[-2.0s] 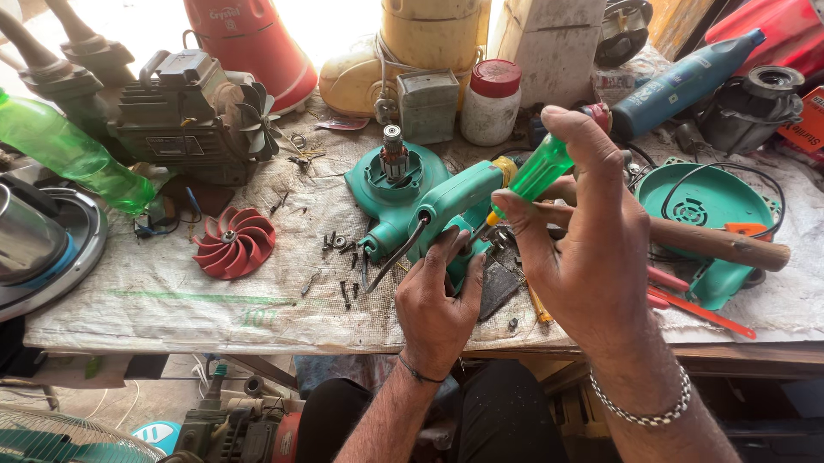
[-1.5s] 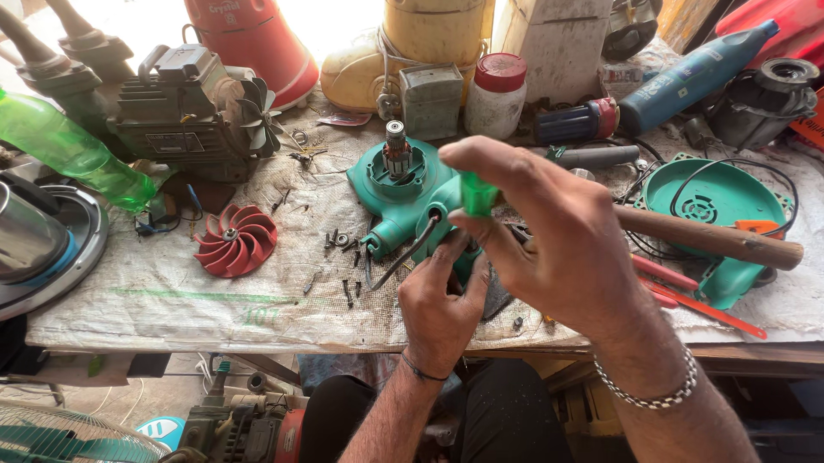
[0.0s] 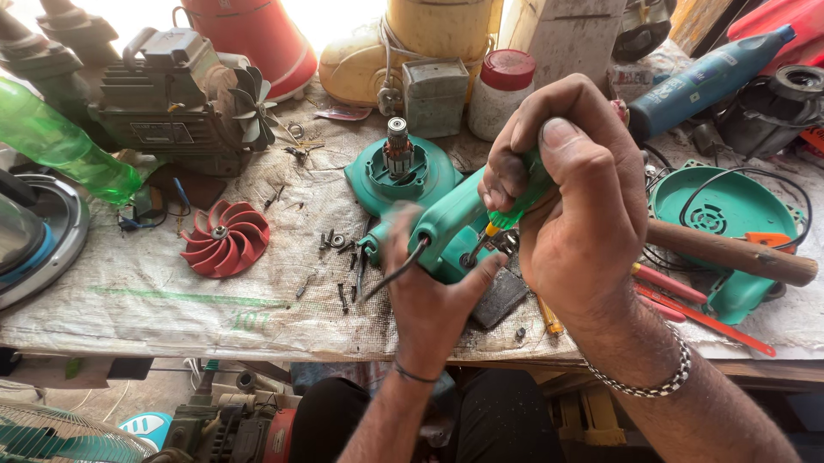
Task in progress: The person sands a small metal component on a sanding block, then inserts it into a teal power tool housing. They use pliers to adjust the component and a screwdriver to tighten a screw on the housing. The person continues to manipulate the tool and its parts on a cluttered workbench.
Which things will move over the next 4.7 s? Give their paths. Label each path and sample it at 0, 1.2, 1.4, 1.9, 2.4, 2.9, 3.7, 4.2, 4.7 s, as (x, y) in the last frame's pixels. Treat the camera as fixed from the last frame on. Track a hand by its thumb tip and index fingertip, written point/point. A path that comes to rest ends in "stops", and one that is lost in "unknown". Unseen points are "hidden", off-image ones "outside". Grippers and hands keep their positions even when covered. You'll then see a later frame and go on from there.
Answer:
green-handled screwdriver: (510, 210) (531, 169) (500, 190) (484, 197) (528, 192) (550, 172) (478, 194) (489, 173) (511, 168)
teal power tool housing with handle: (453, 231) (469, 240) (466, 234) (463, 232) (468, 227) (460, 226) stops
left hand: (501, 264)/(421, 219) (506, 270)/(449, 215) stops
right hand: (566, 134)/(533, 158) (541, 130)/(528, 189) (519, 127)/(508, 175) (513, 153)/(483, 185) (575, 123)/(551, 171) (549, 97)/(514, 168) (469, 112)/(465, 108) (459, 181)/(474, 93) (474, 190)/(493, 94)

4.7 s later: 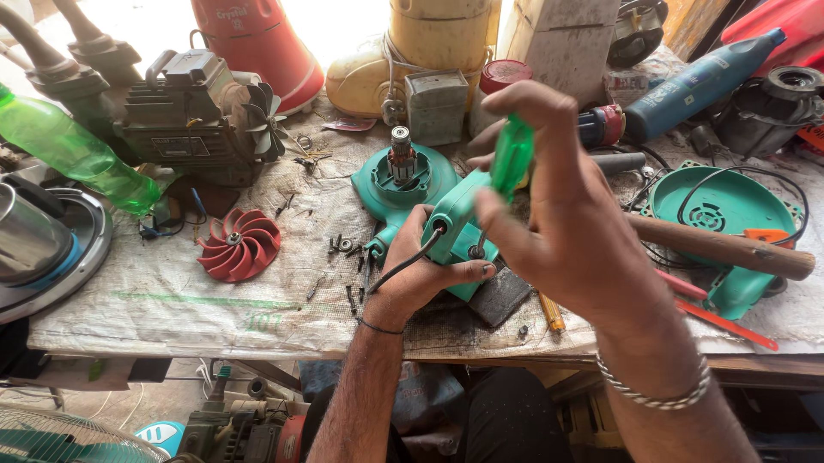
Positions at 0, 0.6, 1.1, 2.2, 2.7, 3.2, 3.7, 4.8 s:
green-handled screwdriver: (507, 170) (526, 168) (568, 164) (538, 228) (533, 246) (546, 240) hidden hidden
right hand: (474, 192)/(488, 102) (515, 183)/(550, 76) (565, 179)/(643, 89) (540, 251)/(546, 245) (538, 270)/(537, 246) (534, 246)/(534, 220) (488, 250)/(480, 236) (497, 238)/(484, 223)

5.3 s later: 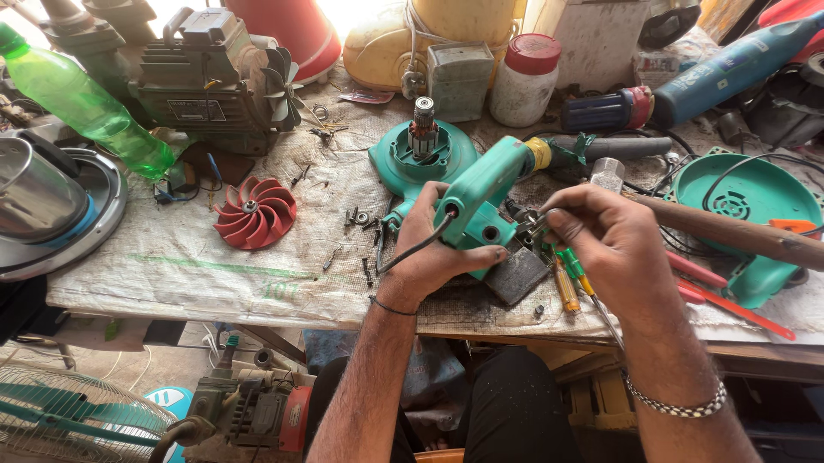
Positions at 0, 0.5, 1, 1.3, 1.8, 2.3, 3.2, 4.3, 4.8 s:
green-handled screwdriver: (575, 270) (575, 270) (575, 270) (575, 270) (575, 270) (575, 270) (577, 246) (565, 237) (565, 237)
teal power tool housing with handle: (480, 206) (408, 176) (441, 229) (452, 233) (467, 247) (463, 251) (457, 257) (439, 225) (435, 262)
small carbon brush with metal spring: (538, 221) (556, 246) (552, 231) (521, 239) (572, 230) (542, 237) (567, 260) hidden hidden
left hand: (504, 256)/(467, 196) (430, 228)/(415, 188) (437, 281)/(435, 207) (425, 276)/(443, 206) (432, 277)/(459, 227) (437, 348)/(403, 206) (387, 336)/(354, 297) (503, 299)/(507, 275) (506, 291)/(507, 282)
right hand: (552, 218)/(546, 211) (562, 248)/(562, 237) (555, 241)/(558, 231) (532, 247)/(529, 232) (579, 230)/(579, 219) (554, 241)/(551, 230) (584, 272)/(583, 260) (532, 405)/(536, 400) unknown

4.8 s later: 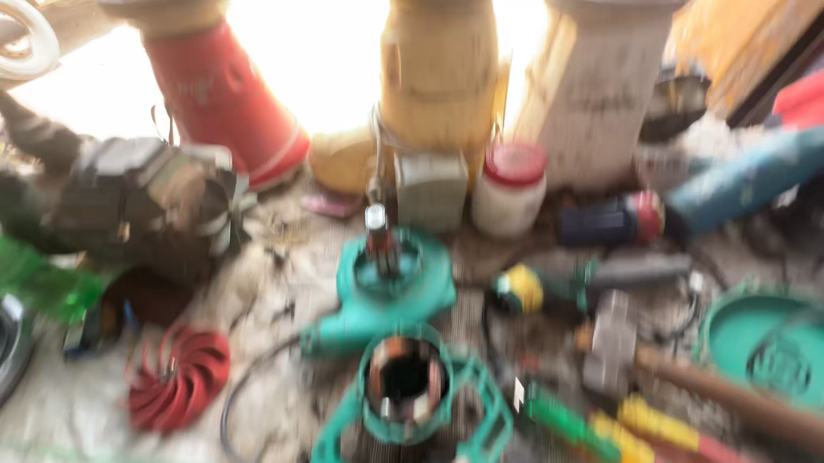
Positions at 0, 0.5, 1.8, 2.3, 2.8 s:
teal power tool housing with handle: (409, 412) hidden (405, 378) (398, 375) (400, 373)
small carbon brush with metal spring: hidden hidden (523, 453) (519, 429) (534, 428)

